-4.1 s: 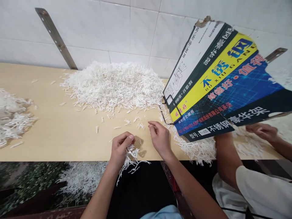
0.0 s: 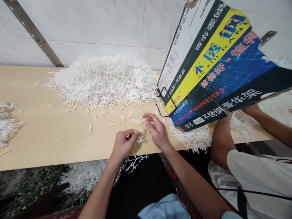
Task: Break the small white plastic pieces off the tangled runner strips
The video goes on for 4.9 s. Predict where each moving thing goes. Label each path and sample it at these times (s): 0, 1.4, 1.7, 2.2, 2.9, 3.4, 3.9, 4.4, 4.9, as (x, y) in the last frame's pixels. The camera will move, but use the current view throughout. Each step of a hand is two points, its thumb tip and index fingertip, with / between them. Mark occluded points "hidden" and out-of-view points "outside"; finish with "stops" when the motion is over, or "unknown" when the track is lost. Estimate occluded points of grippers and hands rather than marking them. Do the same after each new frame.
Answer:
left hand: (140, 131)/(138, 140) (139, 130)/(137, 126) (139, 132)/(139, 139) (138, 134)/(137, 140) (139, 131)/(137, 138) (137, 129)/(137, 132) (138, 131)/(136, 122) (138, 131)/(138, 127) (140, 131)/(138, 124)
right hand: (145, 122)/(143, 117) (137, 129)/(139, 135) (150, 120)/(148, 127) (149, 119)/(147, 122) (143, 125)/(142, 131) (140, 127)/(139, 119) (139, 130)/(140, 139) (149, 120)/(147, 128) (143, 126)/(142, 132)

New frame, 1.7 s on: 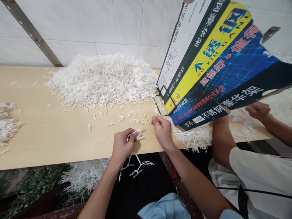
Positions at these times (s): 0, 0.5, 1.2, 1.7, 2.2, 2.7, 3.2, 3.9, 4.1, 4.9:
white plastic runner strip: (134, 150) (133, 151) (133, 150) (132, 149) (133, 150) (132, 152) (134, 149) (123, 167) (97, 189) hidden
left hand: (138, 132)/(138, 138) (137, 133)/(136, 140) (138, 131)/(136, 138) (136, 128)/(136, 132) (137, 130)/(135, 121) (137, 130)/(137, 126) (139, 130)/(137, 123) (115, 135)/(113, 128) (72, 172)/(78, 166) (94, 162)/(97, 157)
right hand: (149, 119)/(147, 126) (148, 118)/(146, 121) (142, 124)/(141, 131) (139, 127)/(138, 118) (138, 129)/(139, 138) (148, 119)/(146, 127) (142, 125)/(142, 131) (131, 165)/(126, 155) (134, 187)/(129, 168) (116, 133)/(116, 114)

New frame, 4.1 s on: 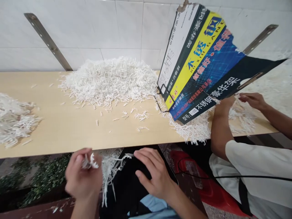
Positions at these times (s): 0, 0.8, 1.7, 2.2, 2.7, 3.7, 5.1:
pile of tangled white runner strips: (15, 120) (15, 120) (15, 120) (15, 120) (16, 118) (20, 115) (42, 105)
left hand: (86, 152)/(90, 148) (101, 151)/(104, 146) (121, 102)/(118, 96) (55, 78)/(60, 80) unknown
right hand: (136, 169)/(132, 152) (120, 125)/(120, 109) (125, 102)/(122, 99) (134, 100)/(134, 101) (134, 102)/(134, 103) outside (135, 115)/(134, 113)

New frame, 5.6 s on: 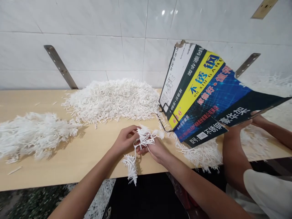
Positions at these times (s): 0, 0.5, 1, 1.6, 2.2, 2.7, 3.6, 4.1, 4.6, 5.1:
white plastic runner strip: (141, 145) (149, 153) (154, 155) (139, 150) (129, 153) (118, 147) stops
left hand: (139, 132)/(142, 132) (140, 135)/(139, 138) (135, 135)/(133, 140) (124, 130)/(125, 133) (144, 145)/(138, 153) (134, 139)/(127, 150) (133, 140)/(128, 150) (134, 140)/(129, 151) (131, 137)/(131, 146) (132, 138)/(132, 145)
right hand: (138, 138)/(136, 140) (160, 141)/(158, 144) (169, 141)/(163, 146) (159, 143)/(158, 150) (147, 140)/(147, 149) (140, 130)/(142, 138) (141, 124)/(140, 123) (140, 125)/(142, 132) (135, 135)/(135, 137) (142, 125)/(140, 133)

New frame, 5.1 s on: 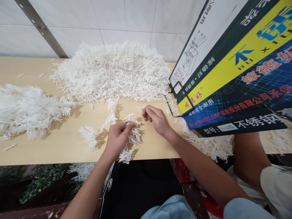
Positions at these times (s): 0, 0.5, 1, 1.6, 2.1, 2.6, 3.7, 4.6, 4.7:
left hand: (134, 122)/(134, 130) (135, 124)/(134, 133) (138, 126)/(135, 134) (136, 125)/(130, 134) (137, 125)/(129, 134) (136, 124)/(129, 134) (135, 123)/(133, 133) (137, 123)/(130, 134) (137, 124)/(129, 134)
right hand: (146, 108)/(144, 117) (149, 109)/(153, 119) (140, 122)/(131, 113) (140, 118)/(143, 125) (147, 113)/(151, 120) (147, 107)/(145, 98) (149, 109)/(146, 111) (141, 116)/(145, 120) (142, 115)/(145, 119)

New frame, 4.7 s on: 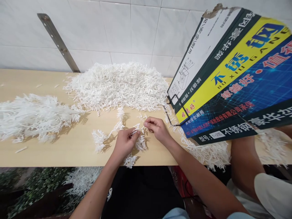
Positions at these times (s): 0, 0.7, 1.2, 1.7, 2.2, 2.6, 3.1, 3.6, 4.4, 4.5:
left hand: (139, 131)/(132, 139) (140, 132)/(133, 141) (138, 132)/(130, 140) (140, 131)/(132, 139) (140, 133)/(132, 141) (143, 130)/(137, 138) (138, 126)/(131, 136) (137, 129)/(129, 139) (138, 129)/(136, 131) (137, 128)/(135, 129)
right hand: (143, 122)/(146, 126) (147, 127)/(151, 131) (151, 114)/(149, 113) (144, 124)/(146, 129) (148, 119)/(144, 113) (143, 120)/(143, 120) (138, 130)/(142, 136) (150, 115)/(148, 115) (148, 117)/(147, 110) (141, 125)/(138, 116)

